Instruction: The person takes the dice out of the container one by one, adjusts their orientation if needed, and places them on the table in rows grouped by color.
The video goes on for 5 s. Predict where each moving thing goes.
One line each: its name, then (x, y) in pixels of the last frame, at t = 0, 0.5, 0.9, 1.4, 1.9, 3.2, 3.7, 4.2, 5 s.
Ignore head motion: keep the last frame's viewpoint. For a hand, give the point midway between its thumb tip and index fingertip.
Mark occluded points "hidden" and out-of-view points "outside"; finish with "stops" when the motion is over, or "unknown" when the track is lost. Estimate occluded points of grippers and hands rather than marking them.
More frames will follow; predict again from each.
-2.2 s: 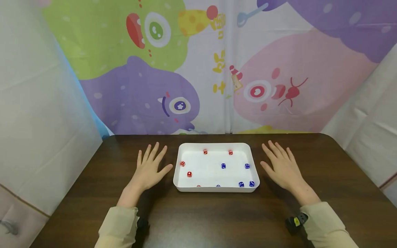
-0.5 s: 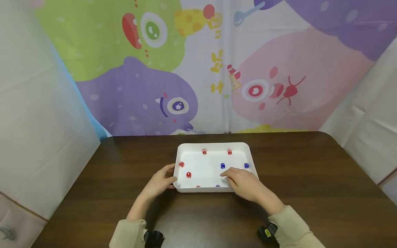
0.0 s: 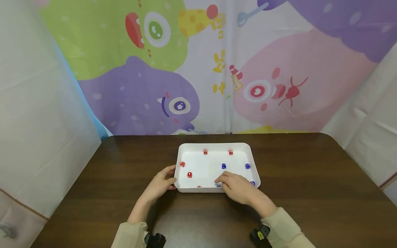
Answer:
blue die: (219, 185) (219, 185) (219, 185) (218, 185) (219, 180) (202, 200) (199, 208) (195, 214) (192, 213)
right hand: (215, 180) (215, 181) (215, 183) (213, 181) (212, 179) (197, 197) (194, 205) (191, 209) (188, 211)

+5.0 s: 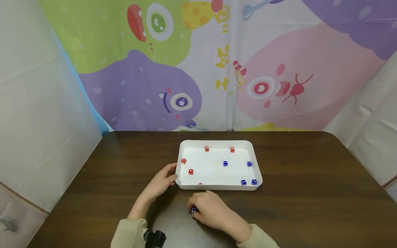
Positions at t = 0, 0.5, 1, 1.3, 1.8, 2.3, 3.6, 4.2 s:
right hand: (189, 208) (187, 205) (187, 206) (188, 203) (195, 194) (201, 185) (219, 172) (225, 176)

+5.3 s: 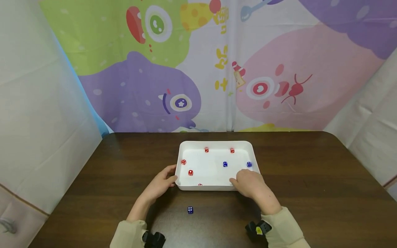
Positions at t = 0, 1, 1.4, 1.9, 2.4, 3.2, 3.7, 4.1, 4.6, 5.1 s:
blue die: hidden hidden hidden hidden (234, 179) (222, 183) (214, 189) (211, 197) (204, 205) (201, 206)
right hand: (232, 180) (231, 180) (229, 180) (226, 179) (226, 177) (217, 181) (209, 187) (206, 193) (200, 202) (198, 202)

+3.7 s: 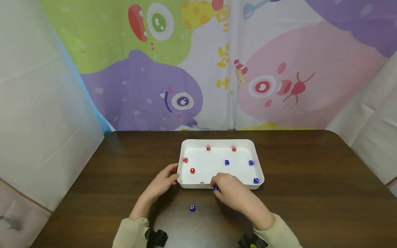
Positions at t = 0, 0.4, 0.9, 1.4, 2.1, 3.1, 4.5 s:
blue die: (216, 187) (212, 195) (206, 204) stops
right hand: (211, 186) (208, 191) (202, 200) (200, 200) (201, 200) (215, 186) (241, 185)

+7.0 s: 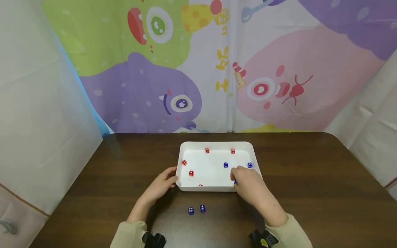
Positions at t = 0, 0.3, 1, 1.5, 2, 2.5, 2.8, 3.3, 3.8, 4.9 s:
blue die: (236, 182) (229, 185) (217, 196) (213, 201) (212, 204) stops
right hand: (232, 178) (224, 182) (212, 192) (209, 197) (209, 200) (208, 201) (208, 202) (208, 202) (209, 199) (225, 172)

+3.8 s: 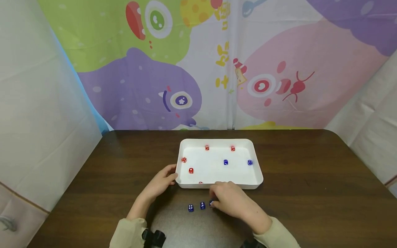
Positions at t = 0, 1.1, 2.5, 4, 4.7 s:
blue die: (226, 163) (226, 163) (226, 168) (230, 173) (224, 182)
right hand: (209, 197) (226, 170) (220, 168) (224, 171) (220, 179)

